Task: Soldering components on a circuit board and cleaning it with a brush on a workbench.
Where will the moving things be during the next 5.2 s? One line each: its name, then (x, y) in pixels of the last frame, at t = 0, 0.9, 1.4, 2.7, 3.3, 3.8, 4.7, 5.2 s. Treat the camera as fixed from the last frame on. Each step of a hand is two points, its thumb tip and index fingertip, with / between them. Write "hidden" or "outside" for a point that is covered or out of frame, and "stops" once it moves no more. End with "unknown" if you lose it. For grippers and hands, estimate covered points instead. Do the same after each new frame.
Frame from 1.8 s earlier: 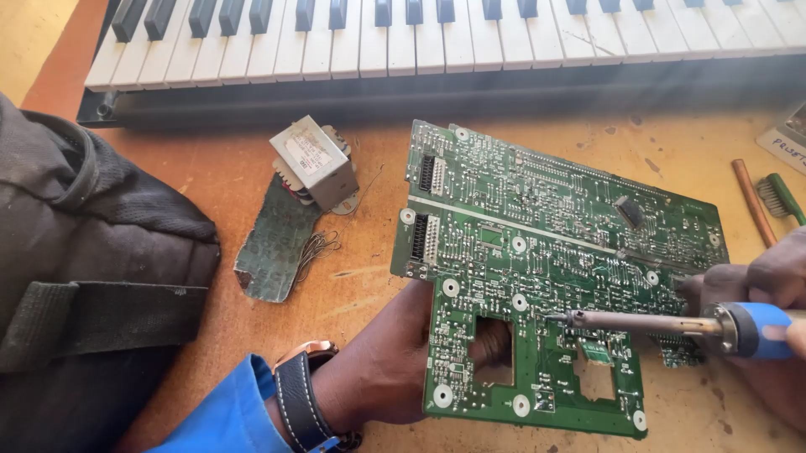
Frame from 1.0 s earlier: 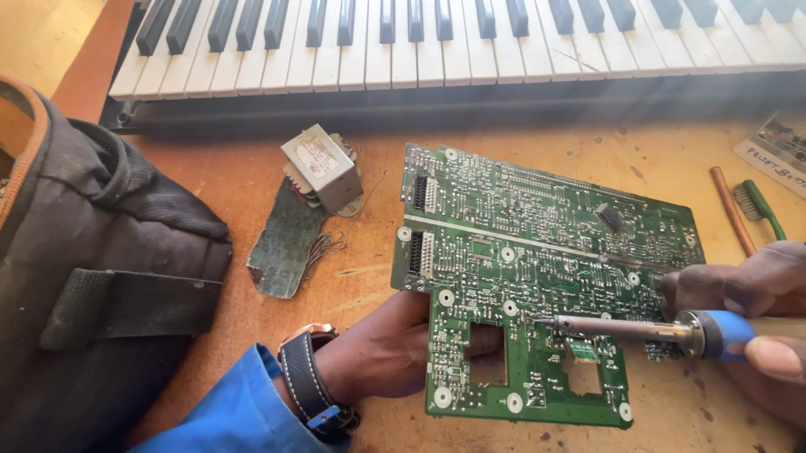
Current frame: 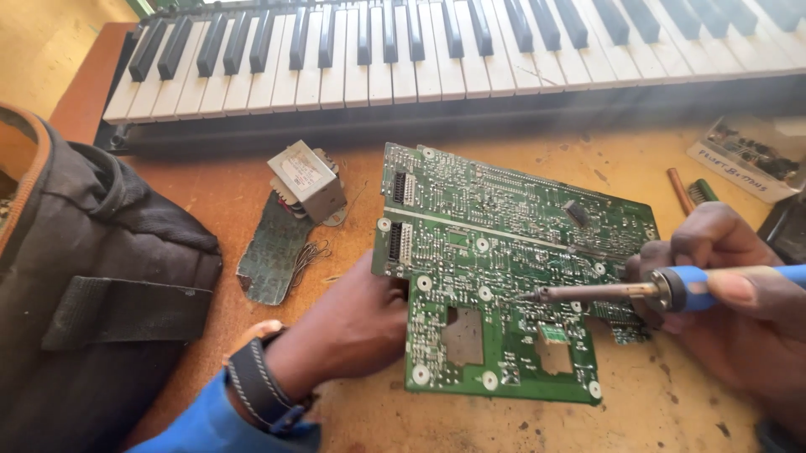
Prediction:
green circuit board: (514, 264) (528, 264) (528, 264) (535, 124) (563, 149) (538, 154) (483, 192) (493, 192)
blue soldering iron: (671, 289) outside outside (776, 41) outside outside (727, 184) (796, 188)
left hand: (468, 301)/(460, 307) (752, 149)/(731, 187) (768, 112)/(760, 127) (435, 127)/(437, 121) (428, 138)/(448, 131) (532, 218)/(528, 198) (488, 223)/(488, 237) (425, 181)/(480, 205)
right hand: (726, 289)/(699, 272) outside outside (665, 122)/(713, 88) (722, 128)/outside (701, 172)/outside (615, 252)/(697, 242) (585, 317)/(735, 239)

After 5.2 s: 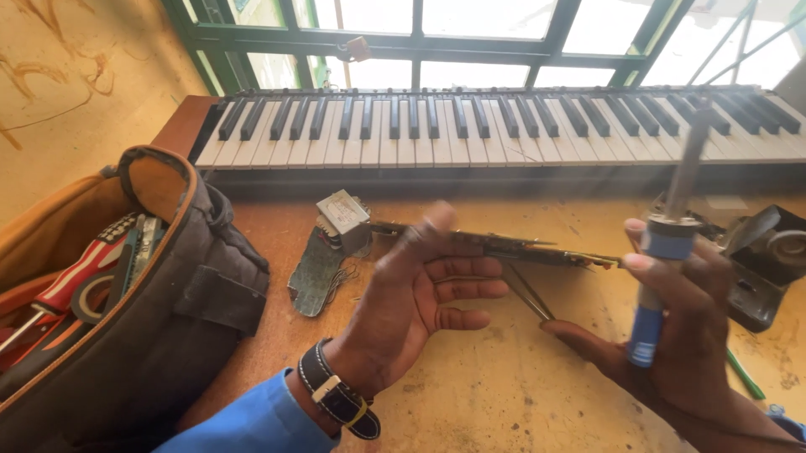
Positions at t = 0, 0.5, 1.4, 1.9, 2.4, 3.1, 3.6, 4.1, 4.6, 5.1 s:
green circuit board: (485, 245) (473, 184) (495, 236) (499, 278) (491, 290) (494, 280) (492, 274) (500, 277) stops
blue soldering iron: (669, 237) (702, 216) (683, 181) (720, 179) (653, 191) (537, 274) (534, 263) (521, 268) (588, 276) (626, 346)
bundle of solder wire: (340, 277) (340, 277) (340, 277) (340, 277) (340, 277) (340, 277) (340, 277) (363, 260) (388, 241) (470, 314)
left hand: (441, 221)/(475, 243) (437, 235)/(412, 240) (478, 307)/(485, 287) (481, 342)/(493, 309) (482, 350)/(495, 320) (490, 347)/(503, 331) (464, 446)/outside (377, 271)/(358, 248) (370, 260)/(375, 258) (463, 320)/(449, 328)
right hand: (552, 331)/(636, 266) (558, 320)/(673, 235) (610, 279)/(659, 188) (644, 231)/(697, 179) (589, 274)/(642, 201) (524, 383)/(536, 299) (524, 355)/(531, 291) (510, 366)/(516, 291) (636, 310)/(606, 292) (672, 356)/(631, 323)

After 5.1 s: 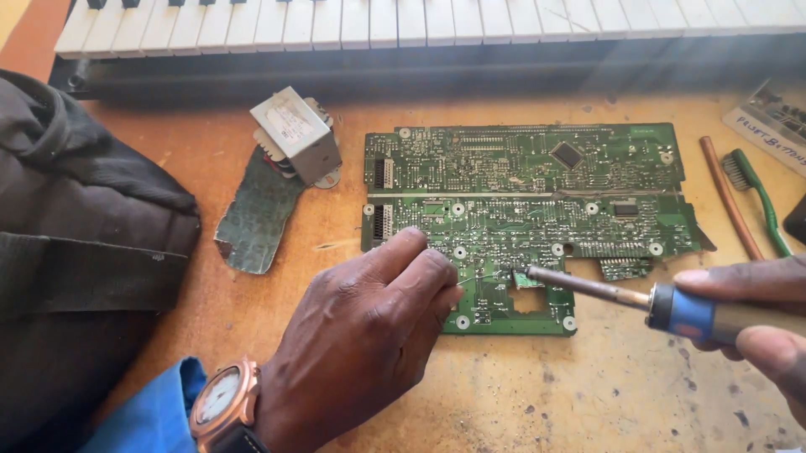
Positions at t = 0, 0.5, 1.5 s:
blue soldering iron: (680, 312) (671, 310) (663, 313)
right hand: (753, 337)/(691, 280) (730, 335)/(680, 286) (713, 353)/(660, 295)

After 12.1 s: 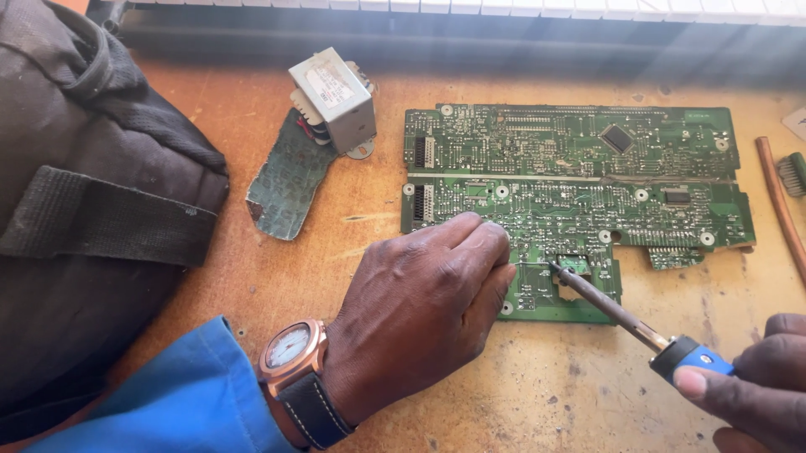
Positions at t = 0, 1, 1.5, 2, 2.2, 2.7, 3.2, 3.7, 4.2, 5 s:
blue soldering iron: (686, 361) (699, 356) (705, 353) (805, 224) outside outside outside outside (719, 304) (701, 292)
green toothbrush: (795, 174) (795, 174) (795, 174) (795, 174) outside outside outside (656, 188) (499, 139) (509, 156)
bundle of solder wire: (524, 263) (526, 263) (527, 264) (465, 237) (441, 227) (384, 202) (334, 207) stops
left hand: (510, 268)/(483, 278) (512, 265)/(483, 274) (514, 269)/(486, 274) (470, 213)/(449, 224) (423, 168)/(407, 179) (425, 176)/(410, 134) (563, 231)/(555, 199) (614, 203)/(616, 226) (520, 256)/(469, 132) (520, 256)/(484, 149)

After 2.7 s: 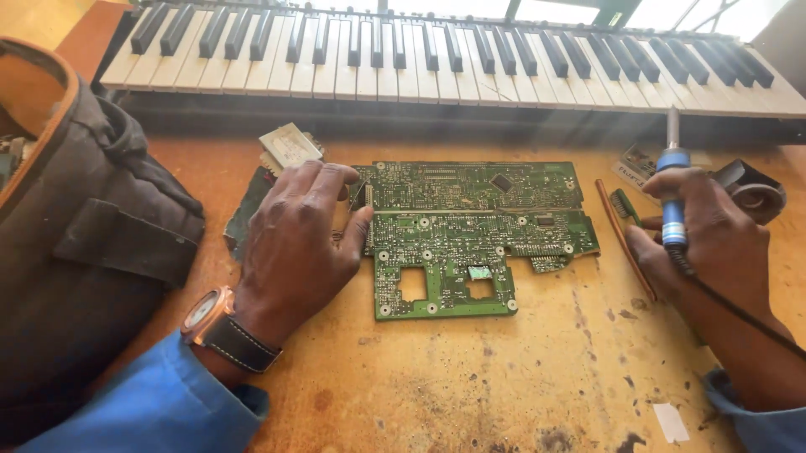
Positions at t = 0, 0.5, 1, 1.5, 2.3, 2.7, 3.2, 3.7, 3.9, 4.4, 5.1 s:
blue soldering iron: (673, 164) (773, 138) (613, 127) (570, 289) (565, 286) (566, 283) (568, 283) (565, 284) (565, 285) (576, 269) (573, 271)
green toothbrush: (627, 211) (670, 225) (470, 198) (414, 184) (420, 194) (423, 196) (442, 225) (452, 237) (441, 259) (430, 279) (417, 266)
bundle of solder wire: (338, 235) (298, 240) stops
left hand: (366, 212)/(354, 183) (447, 235)/(441, 216) (482, 219)/(488, 235) (442, 271)/(399, 182) (442, 270)/(410, 193) (441, 270)/(409, 203) (419, 246)/(406, 273) (423, 249)/(417, 255) (415, 266)/(412, 273) (386, 293)/(394, 294) (386, 281)/(377, 287)
right hand: (633, 226)/(656, 183) (685, 180)/(701, 173) (579, 190)/(603, 179) (614, 309)/(581, 271) (610, 297)/(576, 268) (610, 294)/(579, 267) (614, 286)/(578, 264) (608, 284)/(578, 266) (609, 287)/(578, 267) (611, 280)/(592, 252) (614, 285)/(590, 258)

